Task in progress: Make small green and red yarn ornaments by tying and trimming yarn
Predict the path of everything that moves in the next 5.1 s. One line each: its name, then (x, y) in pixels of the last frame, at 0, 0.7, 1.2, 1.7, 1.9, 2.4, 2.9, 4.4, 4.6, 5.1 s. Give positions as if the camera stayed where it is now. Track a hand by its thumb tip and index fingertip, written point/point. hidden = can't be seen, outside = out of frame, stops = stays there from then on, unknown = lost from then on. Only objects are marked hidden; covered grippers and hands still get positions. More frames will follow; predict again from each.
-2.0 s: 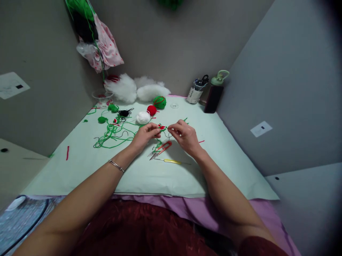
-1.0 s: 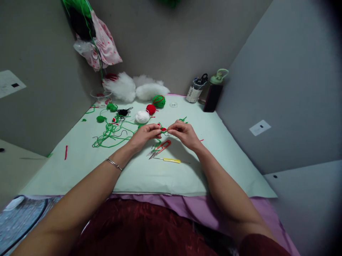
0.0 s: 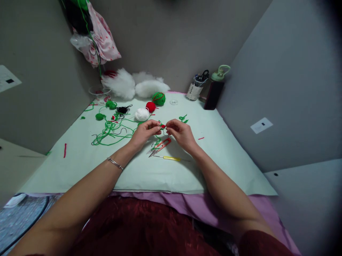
small red and green crocheted ornament: (163, 127) (160, 128) (155, 123) (153, 122) (158, 121) (160, 123) (160, 124) (161, 126) stops
needle with black yarn: (166, 129) (163, 129) (196, 111) (199, 114) (183, 128) (164, 129) stops
left hand: (162, 128)/(160, 127) (164, 131)/(161, 131) (155, 126)/(153, 125) (154, 123)/(151, 122) (158, 123)/(155, 122) (161, 125)/(157, 124) (161, 125)/(157, 125) (160, 125)/(159, 125) (161, 127)/(159, 127) (161, 128)/(159, 126)
right hand: (166, 129)/(167, 128) (165, 129)/(162, 132) (232, 97)/(227, 103) (251, 106)/(253, 106) (201, 107)/(200, 106) (166, 129)/(164, 131) stops

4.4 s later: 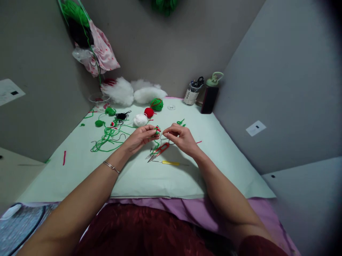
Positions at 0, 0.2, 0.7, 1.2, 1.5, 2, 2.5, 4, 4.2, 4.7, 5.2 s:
left hand: (157, 131)/(157, 131) (159, 132)/(157, 132) (159, 133)/(157, 131) (161, 138)/(160, 134) (160, 135)/(158, 132) (161, 135)/(159, 134) (160, 136)/(156, 135) (158, 133)/(153, 130) stops

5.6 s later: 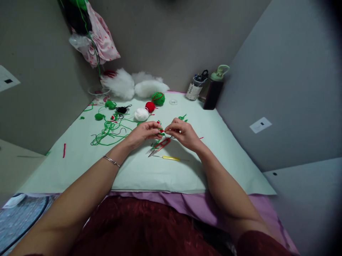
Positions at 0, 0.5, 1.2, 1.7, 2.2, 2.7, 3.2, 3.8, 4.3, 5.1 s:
small red and green crocheted ornament: (162, 132) (164, 128) (167, 130) (163, 129) (162, 128) (157, 127) (150, 122) (159, 125) (162, 127) (161, 127)
needle with black yarn: (166, 132) (168, 127) (172, 131) (167, 129) (163, 130) (153, 131) (210, 114) (177, 129) (165, 129) (166, 128)
left hand: (161, 130)/(161, 129) (161, 130)/(164, 131) (166, 132)/(165, 131) (164, 129)/(161, 129) (163, 128)/(161, 129) (162, 132)/(157, 129) (152, 122)/(147, 122) (159, 124)/(155, 123) (162, 127)/(158, 126) (161, 126)/(158, 125)
right hand: (167, 131)/(165, 133) (168, 128)/(168, 126) (170, 125)/(171, 125) (169, 126)/(166, 129) (163, 132)/(162, 133) (160, 134)/(156, 136) (233, 105)/(228, 116) (184, 112)/(187, 114) (164, 127)/(164, 129) (168, 127)/(166, 128)

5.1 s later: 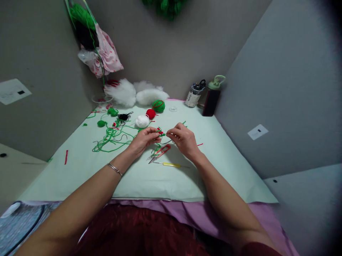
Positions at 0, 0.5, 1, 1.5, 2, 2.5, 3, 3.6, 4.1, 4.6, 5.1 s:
small red and green crocheted ornament: (161, 134) (156, 128) (136, 120) (159, 131) (160, 134) (162, 134) stops
needle with black yarn: (166, 135) (175, 136) (186, 121) (172, 131) (166, 136) (167, 135) (167, 137) (168, 137) (167, 138) (167, 137) (168, 135)
left hand: (161, 133)/(158, 132) (156, 131)/(153, 127) (138, 120)/(132, 120) (159, 132)/(155, 131) (161, 134)/(157, 133) (160, 134)/(159, 132) (161, 136)/(161, 135) stops
right hand: (168, 134)/(166, 135) (174, 127)/(175, 128) (233, 109)/(232, 119) (173, 129)/(172, 130) (169, 135)/(166, 137) (170, 135)/(167, 137) (168, 137)/(167, 137) (169, 137)/(166, 137) (168, 137)/(166, 138) (166, 136)/(166, 137) (168, 134)/(168, 135)

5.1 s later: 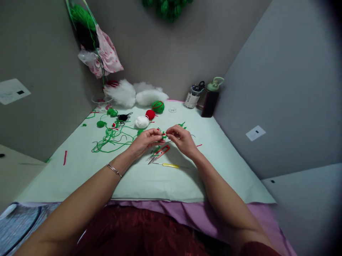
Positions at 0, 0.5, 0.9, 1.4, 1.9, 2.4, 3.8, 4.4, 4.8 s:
small red and green crocheted ornament: (164, 136) (162, 134) (160, 136) (163, 138) (163, 140) (160, 141) (155, 135) stops
needle with black yarn: (168, 136) (165, 136) (163, 137) (165, 137) (167, 134) (186, 129) (167, 135) (165, 136) (165, 137)
orange thread snips: (160, 153) (160, 153) (160, 153) (160, 153) (160, 153) (160, 153) (172, 145) (171, 139) (170, 132)
left hand: (163, 137)/(162, 136) (161, 134)/(159, 135) (161, 135)/(160, 133) (164, 137)/(163, 137) (164, 142)/(164, 136) (161, 140)/(162, 136) (156, 134)/(160, 126) stops
right hand: (167, 135)/(167, 136) (166, 138)/(165, 138) (164, 139)/(163, 139) (163, 136)/(164, 139) (167, 130)/(168, 133) (214, 118)/(215, 121) (176, 148)/(175, 147) (173, 134)/(172, 138) (169, 136)/(165, 132)

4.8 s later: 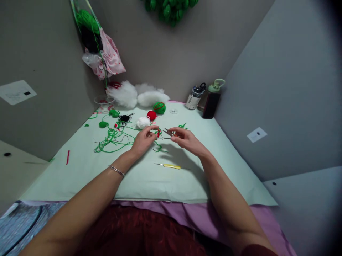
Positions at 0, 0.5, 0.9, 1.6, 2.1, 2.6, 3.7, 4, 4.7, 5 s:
small red and green crocheted ornament: (158, 134) (159, 133) (160, 134) (161, 135) (162, 138) (159, 133) (150, 127) (160, 131) stops
needle with black yarn: (166, 138) (188, 135) (188, 135) (188, 135) (188, 135) (188, 135) (176, 137) (179, 137) (189, 129) (190, 127)
orange thread snips: (172, 133) (167, 137) (167, 136) (167, 136) (167, 137) (174, 151) (178, 153) stops
left hand: (159, 135)/(160, 128) (160, 135)/(158, 128) (161, 134)/(159, 129) (162, 137)/(161, 131) (163, 138)/(162, 130) (160, 133)/(159, 130) (151, 124)/(147, 121) (164, 133)/(162, 122) (165, 136)/(166, 141) (157, 127)/(157, 132)
right hand: (170, 137)/(167, 133) (164, 139)/(162, 139) (164, 137)/(162, 137) (164, 139)/(162, 136) (164, 138)/(162, 137) (175, 158)/(169, 154) (190, 134)/(187, 137) (187, 135)/(185, 136) (209, 116)/(213, 120) (220, 121)/(224, 124)

